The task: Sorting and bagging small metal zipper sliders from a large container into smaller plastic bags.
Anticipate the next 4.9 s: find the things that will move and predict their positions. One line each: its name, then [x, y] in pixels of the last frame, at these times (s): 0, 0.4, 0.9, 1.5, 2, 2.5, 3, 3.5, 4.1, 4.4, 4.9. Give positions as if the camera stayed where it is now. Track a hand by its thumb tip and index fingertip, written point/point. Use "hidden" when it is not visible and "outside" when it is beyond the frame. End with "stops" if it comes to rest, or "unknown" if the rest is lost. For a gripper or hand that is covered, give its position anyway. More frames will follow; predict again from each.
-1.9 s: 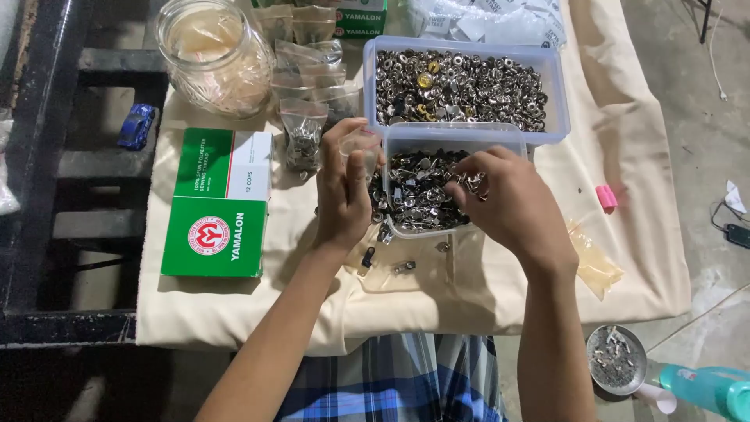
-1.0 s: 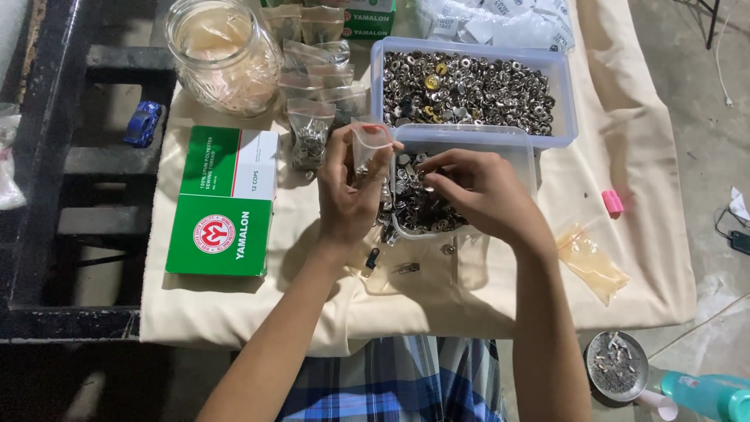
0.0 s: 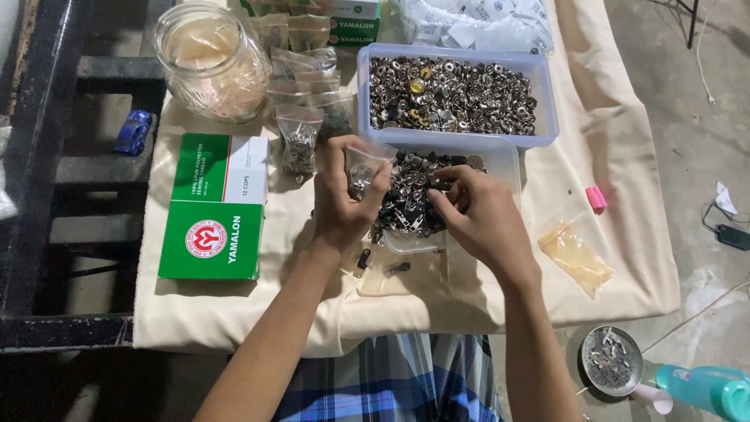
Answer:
small clear zip bag: [366, 169] [370, 168] [373, 169] [372, 172] [376, 170] [381, 174] [373, 171] [344, 164] [336, 160] [353, 155] [355, 165]
left hand: [392, 172]/[367, 150] [396, 172]/[373, 154] [399, 175]/[375, 155] [395, 176]/[374, 156] [402, 176]/[380, 155] [408, 177]/[389, 155] [394, 176]/[376, 155] [365, 156]/[348, 138] [312, 157]/[330, 129] [367, 154]/[344, 125] [376, 168]/[364, 129]
right hand: [430, 196]/[435, 177] [409, 237]/[423, 176] [420, 224]/[422, 181] [441, 180]/[440, 168] [478, 190]/[469, 163] [383, 213]/[442, 174] [412, 193]/[428, 165] [424, 177]/[430, 154] [452, 188]/[441, 146] [447, 180]/[441, 144] [435, 180]/[426, 157]

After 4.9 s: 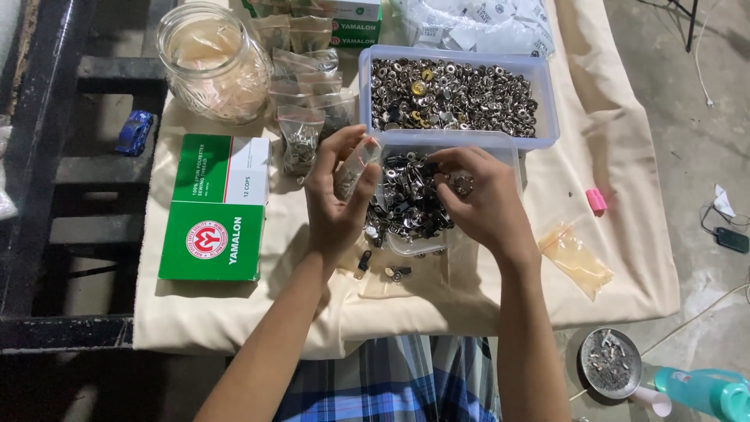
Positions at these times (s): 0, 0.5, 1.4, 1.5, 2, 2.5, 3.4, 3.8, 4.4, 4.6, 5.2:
left hand: [378, 169]/[366, 130] [375, 163]/[370, 135] [372, 163]/[365, 133] [371, 162]/[366, 132] [371, 161]/[363, 131] [374, 164]/[369, 133] [390, 167]/[372, 137] [378, 161]/[365, 134] [377, 161]/[366, 133] [336, 152]/[363, 133] [317, 144]/[351, 122]
right hand: [436, 182]/[427, 158] [410, 201]/[406, 168] [411, 181]/[406, 170] [416, 173]/[408, 165] [438, 162]/[435, 153] [433, 166]/[426, 158] [448, 152]/[434, 145] [396, 211]/[402, 155] [410, 193]/[400, 160] [396, 214]/[390, 183] [404, 192]/[399, 188]

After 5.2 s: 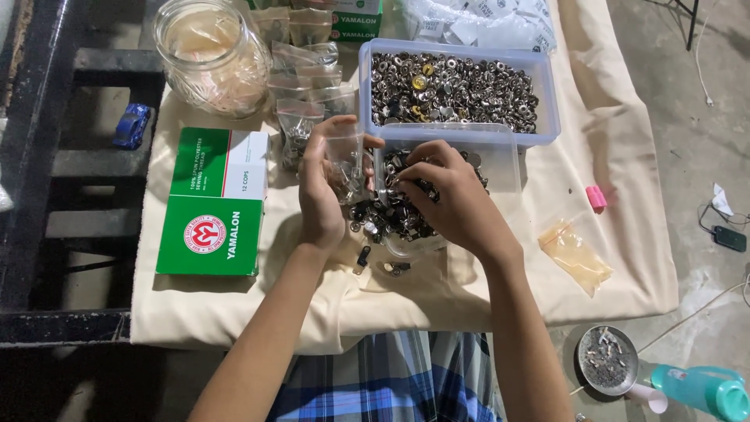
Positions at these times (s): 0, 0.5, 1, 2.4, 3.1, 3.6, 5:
small clear zip bag: [346, 162] [382, 172] [376, 167] [354, 157] [335, 154] [333, 155] [297, 157]
small clear plastic tub of zipper sliders: [446, 186] [446, 185] [444, 185] [449, 182] [470, 180] [476, 180] [476, 180]
loose pile of metal zipper sliders: [369, 213] [369, 213] [369, 213] [369, 213] [369, 213] [369, 213] [346, 183]
left hand: [317, 139]/[351, 117] [411, 180]/[393, 140] [400, 171]/[381, 140] [351, 145]/[360, 126] [314, 143]/[340, 117] [314, 140]/[340, 121] [271, 143]/[290, 126]
right hand: [404, 188]/[399, 183] [441, 144]/[434, 149] [435, 141]/[419, 138] [398, 248]/[391, 221] [422, 228]/[429, 209] [379, 257]/[374, 220] [373, 207]/[365, 187]

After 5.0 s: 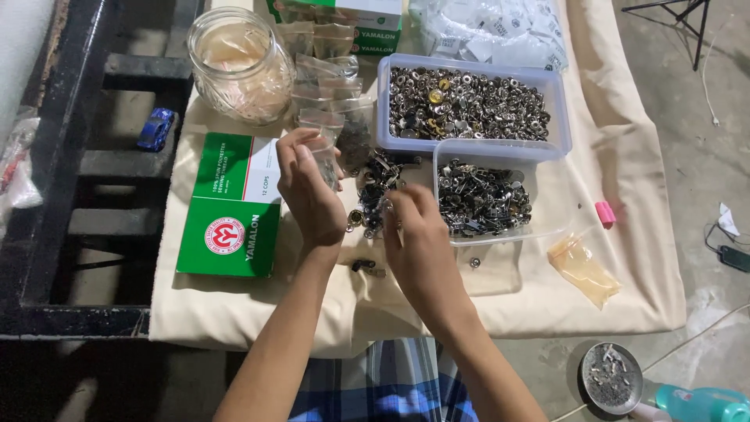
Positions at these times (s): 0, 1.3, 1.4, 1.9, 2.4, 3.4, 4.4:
small clear zip bag: [322, 164] [347, 166] [347, 164] [350, 163] [349, 201] [346, 207] [365, 208]
loose pile of metal zipper sliders: [379, 191] [398, 190] [400, 189] [399, 193] [398, 204] [403, 200] [410, 212]
left hand: [299, 150]/[316, 134] [330, 150]/[352, 144] [332, 149]/[352, 145] [335, 147]/[351, 141] [365, 189]/[364, 187] [366, 185]/[360, 199] [378, 201]/[380, 198]
right hand: [391, 215]/[384, 195] [344, 266]/[369, 189] [346, 271]/[364, 197] [354, 260]/[364, 200] [403, 225]/[415, 185] [376, 240]/[383, 216] [439, 205]/[441, 202]

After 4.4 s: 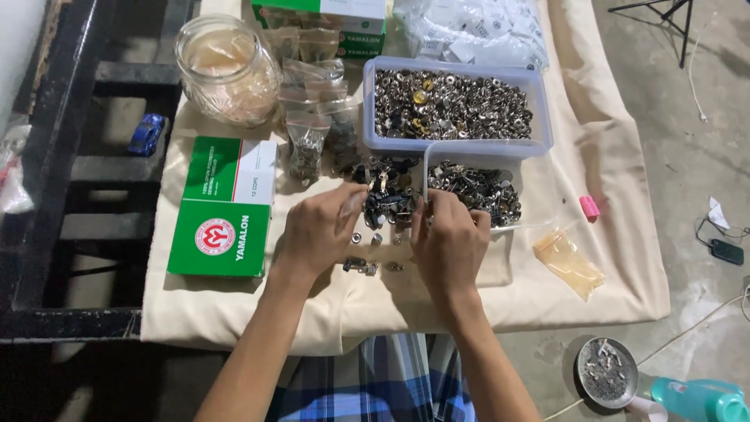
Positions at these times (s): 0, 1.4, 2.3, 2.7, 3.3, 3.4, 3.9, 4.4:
small clear plastic tub of zipper sliders: [475, 190] [444, 204] [448, 198] stops
left hand: [364, 198]/[366, 195] [375, 204]/[381, 207] [366, 200]/[377, 188] [367, 216]/[359, 191] [388, 211]/[366, 172] [387, 215]/[368, 175] [385, 207]/[367, 185] [379, 205]/[359, 183]
right hand: [423, 201]/[425, 198] [420, 216]/[416, 180] [406, 220]/[427, 165] [426, 188]/[424, 172] [428, 180]/[429, 166] [427, 180]/[427, 165] [420, 183]/[418, 165] [421, 181]/[418, 169]

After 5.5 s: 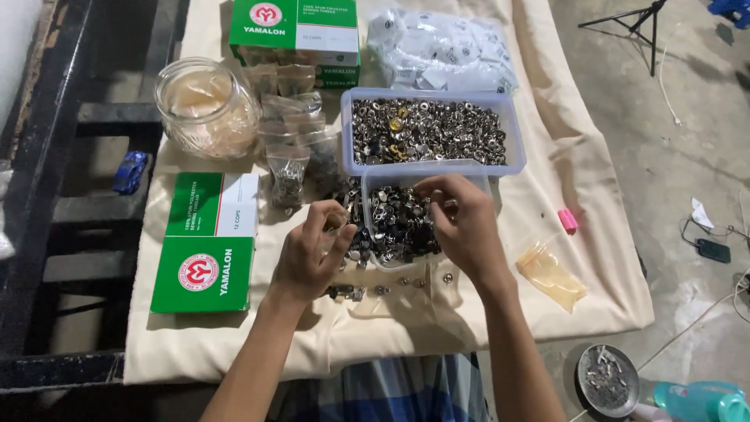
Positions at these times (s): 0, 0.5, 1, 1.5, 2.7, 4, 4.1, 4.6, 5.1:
small clear zip bag: [332, 232] [326, 235] [321, 229] [335, 155] [373, 174] [354, 166] [339, 162] [339, 162] [354, 176]
left hand: [355, 231]/[344, 215] [344, 252]/[332, 213] [353, 221]/[349, 207] [314, 134]/[330, 127] [397, 187]/[380, 142] [355, 161]/[372, 141] [316, 155]/[346, 132] [336, 149]/[353, 134] [364, 160]/[374, 150]
right hand: [432, 201]/[417, 187] [444, 211]/[413, 189] [440, 205]/[430, 188] [450, 202]/[432, 185] [418, 184]/[412, 177] [429, 177]/[417, 171] [431, 185]/[417, 180] [411, 218]/[401, 218] [383, 240]/[374, 196]

